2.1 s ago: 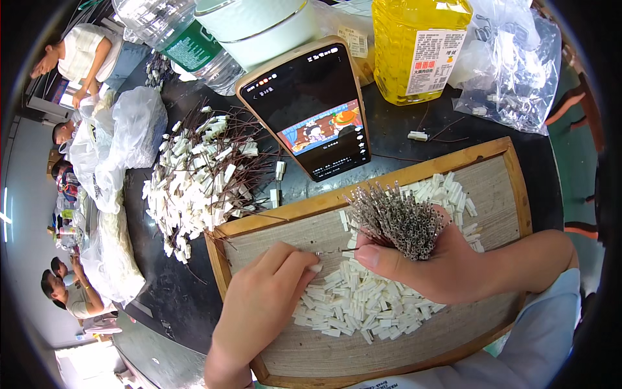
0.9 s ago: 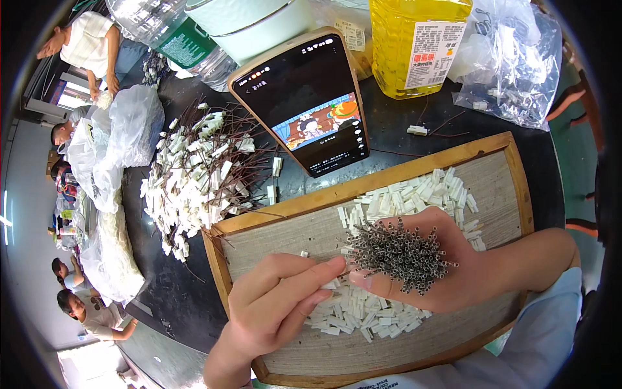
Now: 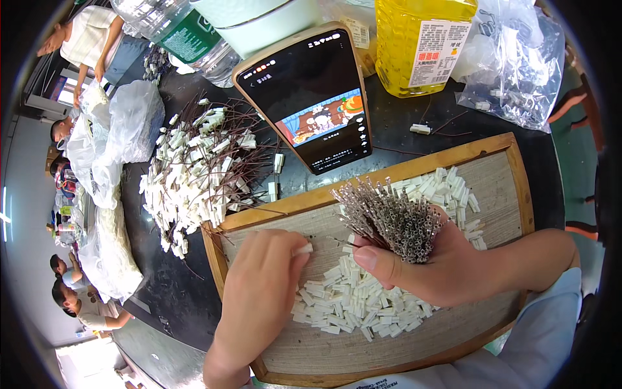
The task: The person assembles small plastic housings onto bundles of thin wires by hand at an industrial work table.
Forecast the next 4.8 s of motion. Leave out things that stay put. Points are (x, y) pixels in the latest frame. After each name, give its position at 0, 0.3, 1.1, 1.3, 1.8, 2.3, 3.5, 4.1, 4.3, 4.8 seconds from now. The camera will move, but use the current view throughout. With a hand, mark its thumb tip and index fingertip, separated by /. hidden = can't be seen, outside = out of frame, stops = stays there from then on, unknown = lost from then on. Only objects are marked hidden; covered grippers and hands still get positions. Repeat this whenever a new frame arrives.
bundle of brown wires with metal terminals: (392, 222) (391, 231) (384, 255) (390, 233) (385, 231) (391, 242) (383, 235) (393, 242) (383, 257) (389, 227)
small white plastic housing: (304, 250) (296, 269) (325, 282) (193, 210) hidden hidden hidden hidden hidden hidden
small white plastic housing: hidden hidden hidden (294, 281) (300, 283) (306, 285) hidden hidden hidden hidden
small white plastic housing: hidden hidden hidden hidden hidden hidden (313, 265) (316, 291) (341, 290) hidden
left hand: (303, 263)/(302, 241) (307, 284)/(293, 261) (320, 294)/(317, 271) (202, 229)/(190, 221) (295, 275)/(293, 265) (317, 300)/(302, 272) (310, 278)/(310, 266) (314, 297)/(313, 278) (329, 297)/(334, 283) (287, 243)/(290, 223)
right hand: (362, 266)/(356, 246) (364, 279)/(354, 257) (364, 301)/(348, 264) (359, 282)/(347, 245) (361, 278)/(346, 245) (360, 289)/(359, 278) (362, 282)/(351, 261) (363, 291)/(357, 277) (363, 294)/(356, 278) (363, 256)/(370, 271)

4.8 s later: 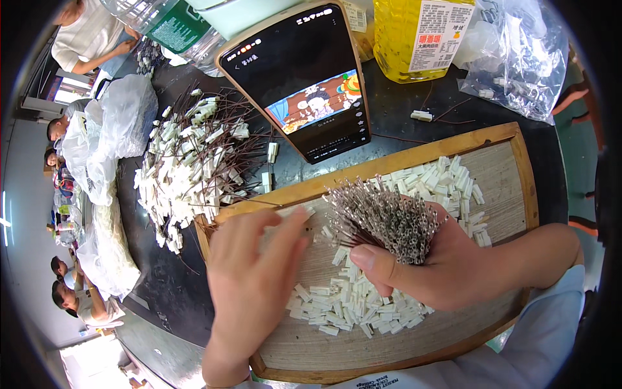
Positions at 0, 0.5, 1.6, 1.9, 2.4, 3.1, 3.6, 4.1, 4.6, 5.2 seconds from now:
bundle of brown wires with metal terminals: (387, 221) (398, 228) (383, 226) (400, 226) (397, 233) (388, 225) (394, 210) (398, 212) (406, 222) (393, 238)
small white plastic housing: (308, 211) (274, 274) hidden hidden hidden hidden hidden hidden hidden hidden
small white plastic housing: (328, 235) (328, 235) (325, 243) (305, 261) (327, 266) (239, 246) hidden hidden hidden hidden
left hand: (279, 237)/(281, 217) (295, 270)/(286, 249) (308, 255)/(318, 238) (306, 268)/(296, 250) (313, 270)/(314, 251) (235, 244)/(230, 225) (317, 260)/(329, 226) (315, 243)/(314, 211) (296, 258)/(303, 234) (317, 275)/(334, 246)
right hand: (359, 252)/(366, 268) (359, 274)/(348, 262) (356, 256)/(364, 270) (364, 268)/(361, 262) (360, 276)/(363, 262) (355, 275)/(347, 254) (360, 258)/(351, 234) (361, 254)/(358, 245) (360, 267)/(354, 249) (369, 274)/(359, 242)

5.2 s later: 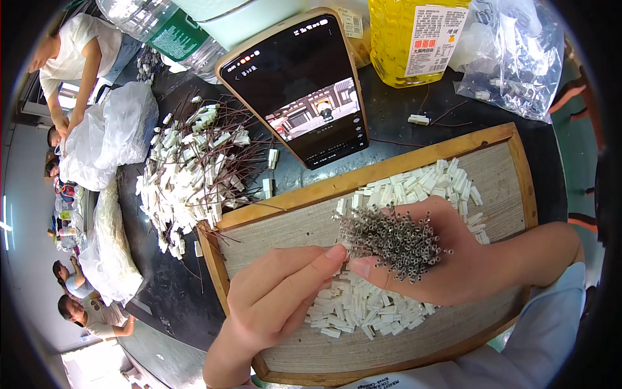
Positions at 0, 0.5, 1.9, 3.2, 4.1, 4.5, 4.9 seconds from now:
bundle of brown wires with metal terminals: (392, 241) (397, 202) (398, 216) (380, 240) (393, 203) (393, 216) (400, 217)
small white plastic housing: hidden hidden (299, 260) (309, 285) hidden hidden hidden
small white plastic housing: hidden hidden hidden hidden hidden (286, 260) (320, 261)
left hand: (319, 278)/(335, 250) (223, 233)/(216, 200) (290, 267)/(288, 247) (317, 281)/(309, 264) (298, 249)/(305, 227) (269, 260)/(269, 247) (306, 274)/(297, 257)
right hand: (369, 276)/(359, 246) (365, 240)/(354, 229) (367, 266)/(354, 254) (353, 288)/(339, 268) (364, 244)/(355, 245) (357, 268)/(348, 247) (361, 266)/(342, 239)

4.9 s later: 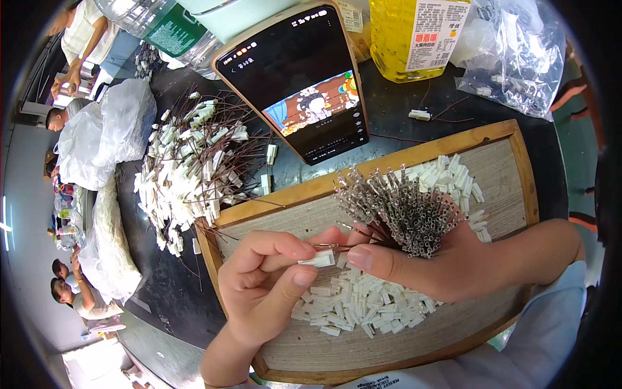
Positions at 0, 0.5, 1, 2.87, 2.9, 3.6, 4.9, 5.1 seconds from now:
bundle of brown wires with metal terminals: (400, 214) (409, 190) (406, 197) (382, 211) (384, 211) (386, 230) (399, 232) (396, 243)
small white plastic housing: (318, 259) (199, 211) hidden hidden hidden hidden hidden hidden
small white plastic housing: hidden hidden hidden hidden hidden hidden (305, 269) (332, 280)
left hand: (304, 273)/(295, 255) (200, 232)/(189, 219) (323, 251)/(331, 231) (315, 263)/(327, 238) (312, 259)/(321, 234) (312, 280)/(294, 252) (310, 277)/(311, 246) (324, 286)/(329, 263)
right hand: (360, 264)/(341, 236) (361, 232)/(349, 227) (367, 229)/(363, 229) (359, 262)/(348, 239) (359, 262)/(348, 240) (359, 269)/(353, 260) (364, 275)/(365, 281) (365, 284)/(363, 277)

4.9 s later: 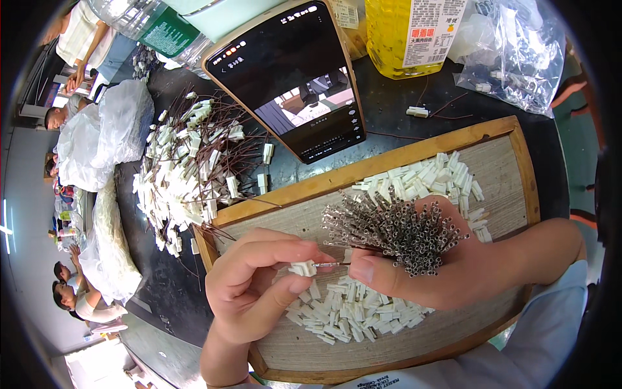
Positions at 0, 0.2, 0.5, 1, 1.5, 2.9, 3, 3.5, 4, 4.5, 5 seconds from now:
bundle of brown wires with metal terminals: (398, 230) (395, 242) (378, 258) (391, 202) (396, 213) (394, 250) (393, 239) (393, 228) (393, 196) (396, 224) (385, 251)
small white plastic housing: (303, 268) (331, 279) hidden hidden hidden hidden hidden hidden hidden hidden hidden
small white plastic housing: hidden hidden hidden hidden hidden (336, 283) (340, 268) hidden hidden hidden hidden
left hand: (308, 276)/(308, 245) (322, 285)/(327, 262) (328, 296)/(332, 277) (255, 271)/(264, 246) (324, 258)/(322, 238) (331, 294)/(333, 267) (332, 297)/(333, 271) (301, 278)/(292, 258) (246, 242)/(230, 221) (310, 276)/(297, 241) (333, 291)/(327, 284)
right hand: (363, 275)/(363, 280) (364, 284)/(362, 276) (367, 292)/(359, 272) (360, 238)/(358, 236) (360, 263)/(357, 249) (364, 299)/(364, 266) (365, 298)/(362, 264) (357, 278)/(359, 262) (363, 229)/(355, 216) (361, 275)/(352, 253) (364, 290)/(356, 256)

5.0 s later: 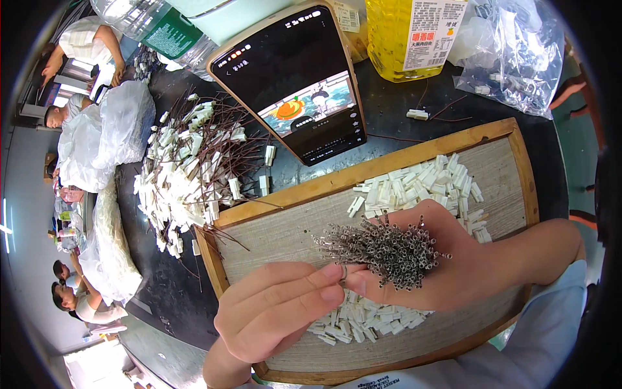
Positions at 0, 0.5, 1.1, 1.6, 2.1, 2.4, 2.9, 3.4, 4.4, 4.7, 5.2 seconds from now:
bundle of brown wires with metal terminals: (385, 252) (384, 214) (397, 217) (387, 250) (384, 219) (384, 232) (399, 228) (391, 238) (401, 225) (401, 230) (402, 203)
small white plastic housing: hidden hidden (298, 271) (322, 289) hidden hidden hidden hidden hidden hidden hidden
small white plastic housing: hidden hidden hidden hidden hidden hidden (287, 269) (328, 281) hidden hidden hidden
small white plastic housing: hidden hidden hidden hidden hidden hidden hidden hidden (292, 262) (306, 275) (225, 231)
left hand: (334, 292)/(328, 284) (220, 234)/(203, 216) (308, 279)/(282, 263) (322, 297)/(315, 283) (320, 310)/(325, 289) (307, 287)/(316, 262) (276, 280)/(277, 258) (305, 287)/(308, 279) (293, 274)/(282, 257) (297, 289)/(289, 270) (229, 247)/(202, 225)
right hand: (364, 290)/(357, 257) (354, 253)/(356, 252) (361, 275)/(359, 256) (358, 284)/(353, 273) (359, 251)/(367, 267) (357, 275)/(353, 260) (360, 281)/(346, 252) (354, 279)/(348, 273) (360, 276)/(355, 262) (361, 285)/(355, 271) (362, 248)/(355, 252)

